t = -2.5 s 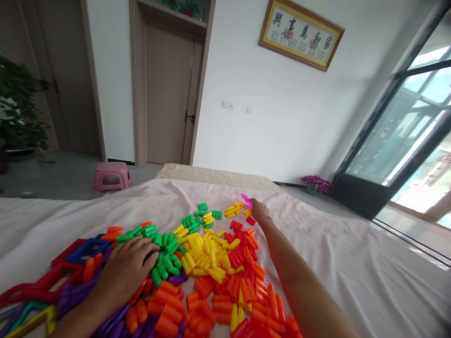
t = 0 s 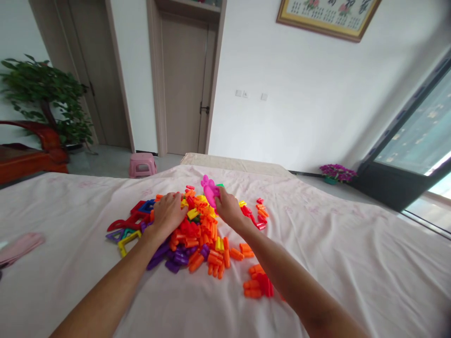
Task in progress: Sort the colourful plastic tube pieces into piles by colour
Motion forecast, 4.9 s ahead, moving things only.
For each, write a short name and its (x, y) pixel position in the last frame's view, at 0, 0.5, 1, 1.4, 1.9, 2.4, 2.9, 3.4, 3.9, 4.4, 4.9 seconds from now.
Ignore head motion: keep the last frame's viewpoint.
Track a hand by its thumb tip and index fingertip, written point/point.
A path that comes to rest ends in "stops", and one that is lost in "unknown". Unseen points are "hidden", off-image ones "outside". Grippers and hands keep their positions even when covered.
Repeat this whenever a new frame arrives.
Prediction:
pink plastic toy scoop: (209, 191) (315, 261) (283, 274) (241, 239) (232, 195) (264, 214) (234, 204) (212, 188) (208, 177) (221, 182) (245, 182)
heap of colourful tube pieces: (196, 233) (194, 230) (194, 230) (190, 224) (193, 230) (197, 231) (197, 230) (188, 226) (184, 227) (187, 224) (187, 231)
left hand: (185, 204)/(183, 198) (274, 323)/(280, 283) (262, 278)/(266, 252) (231, 233)/(236, 230) (192, 204)/(196, 193) (216, 203)/(216, 192) (215, 202)/(218, 193) (196, 182)/(198, 182) (174, 183)/(174, 189) (177, 189)/(178, 190) (171, 187)/(173, 191)
right hand: (219, 199)/(217, 194) (322, 263)/(321, 256) (286, 274)/(285, 267) (238, 240)/(238, 238) (231, 201)/(231, 194) (267, 217)/(265, 217) (231, 207)/(231, 209) (213, 195)/(211, 190) (216, 180)/(214, 172) (227, 185)/(224, 181) (254, 186)/(250, 180)

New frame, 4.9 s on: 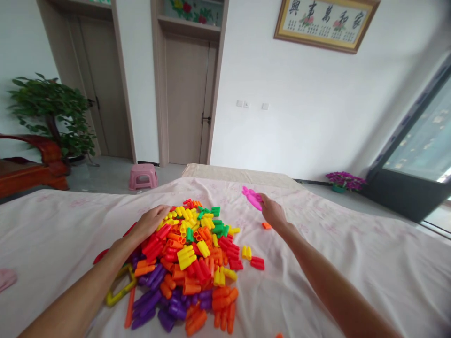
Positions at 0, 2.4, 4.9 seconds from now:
pink plastic toy scoop: (252, 198) (214, 207) (221, 213)
heap of colourful tube pieces: (187, 261) (198, 270) (196, 262)
left hand: (170, 208)/(172, 211) (183, 248)/(181, 220) (198, 217)/(202, 205)
right hand: (263, 203)/(257, 196) (224, 211)/(221, 207) (220, 219)/(222, 221)

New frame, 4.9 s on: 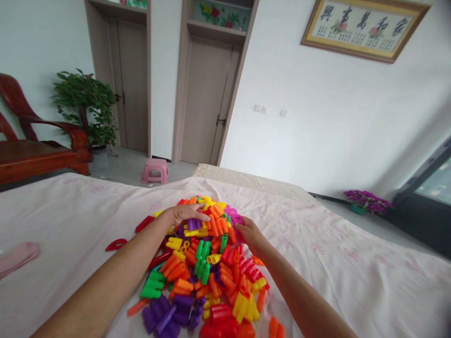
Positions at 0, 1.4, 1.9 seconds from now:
pink plastic toy scoop: (233, 220) (230, 207) (260, 228)
heap of colourful tube pieces: (203, 268) (206, 268) (208, 282)
left hand: (210, 221)/(213, 208) (218, 211)/(219, 207) (190, 239)/(195, 221)
right hand: (232, 225)/(233, 228) (234, 218)/(232, 217) (266, 235)/(264, 230)

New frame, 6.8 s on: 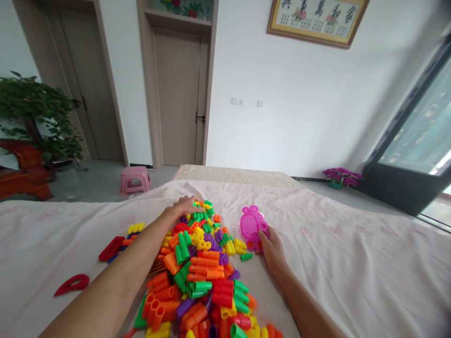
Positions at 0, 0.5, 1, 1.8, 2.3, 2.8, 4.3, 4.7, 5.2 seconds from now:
pink plastic toy scoop: (253, 227) (254, 230) (233, 229) (301, 323) (255, 294) hidden hidden (265, 235) (301, 242)
heap of colourful tube pieces: hidden (194, 282) (196, 286) (191, 317) (189, 299) (176, 271) (166, 268) (166, 268) (163, 250)
right hand: (257, 229)/(257, 232) (258, 233)/(258, 236) (239, 236)/(236, 234) (309, 329)/(305, 318) (253, 313)/(251, 305) unknown

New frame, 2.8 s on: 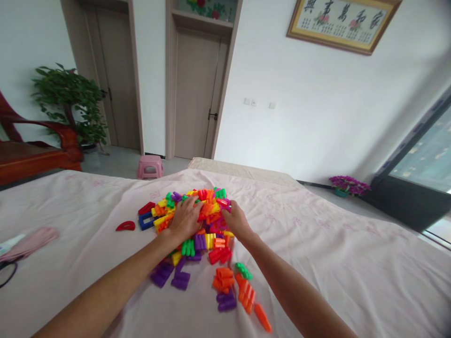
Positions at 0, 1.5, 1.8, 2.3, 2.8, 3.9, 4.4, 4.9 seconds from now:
pink plastic toy scoop: hidden hidden (261, 214) (289, 223) (247, 209) (259, 215) (262, 213) (263, 213)
heap of colourful tube pieces: (196, 225) (192, 219) (192, 219) (189, 210) (187, 216) (181, 212) (186, 211) (188, 211)
single orange tube piece: (263, 317) (263, 317) (252, 276) hidden hidden hidden hidden hidden
left hand: (198, 220)/(204, 205) (235, 321)/(245, 295) (250, 274)/(248, 270) (223, 224)/(223, 220) (228, 242)/(233, 234) (224, 211)/(226, 209) (202, 202)/(202, 202) (127, 217)/(121, 213)

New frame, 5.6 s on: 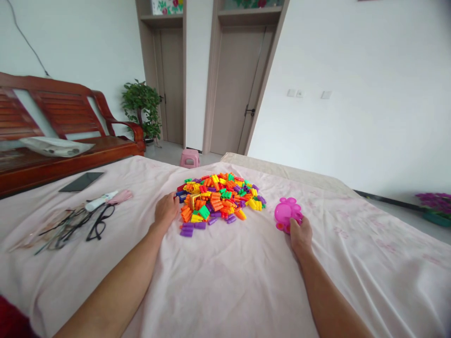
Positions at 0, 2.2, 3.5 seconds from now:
pink plastic toy scoop: (288, 213) (252, 188) (241, 180)
heap of colourful tube pieces: (217, 198) (217, 202) (210, 220)
left hand: (177, 196)/(177, 192) (207, 185)/(206, 179) (226, 180)/(226, 176)
right hand: (292, 218)/(293, 217) (256, 192)/(256, 188) (246, 181)/(241, 177)

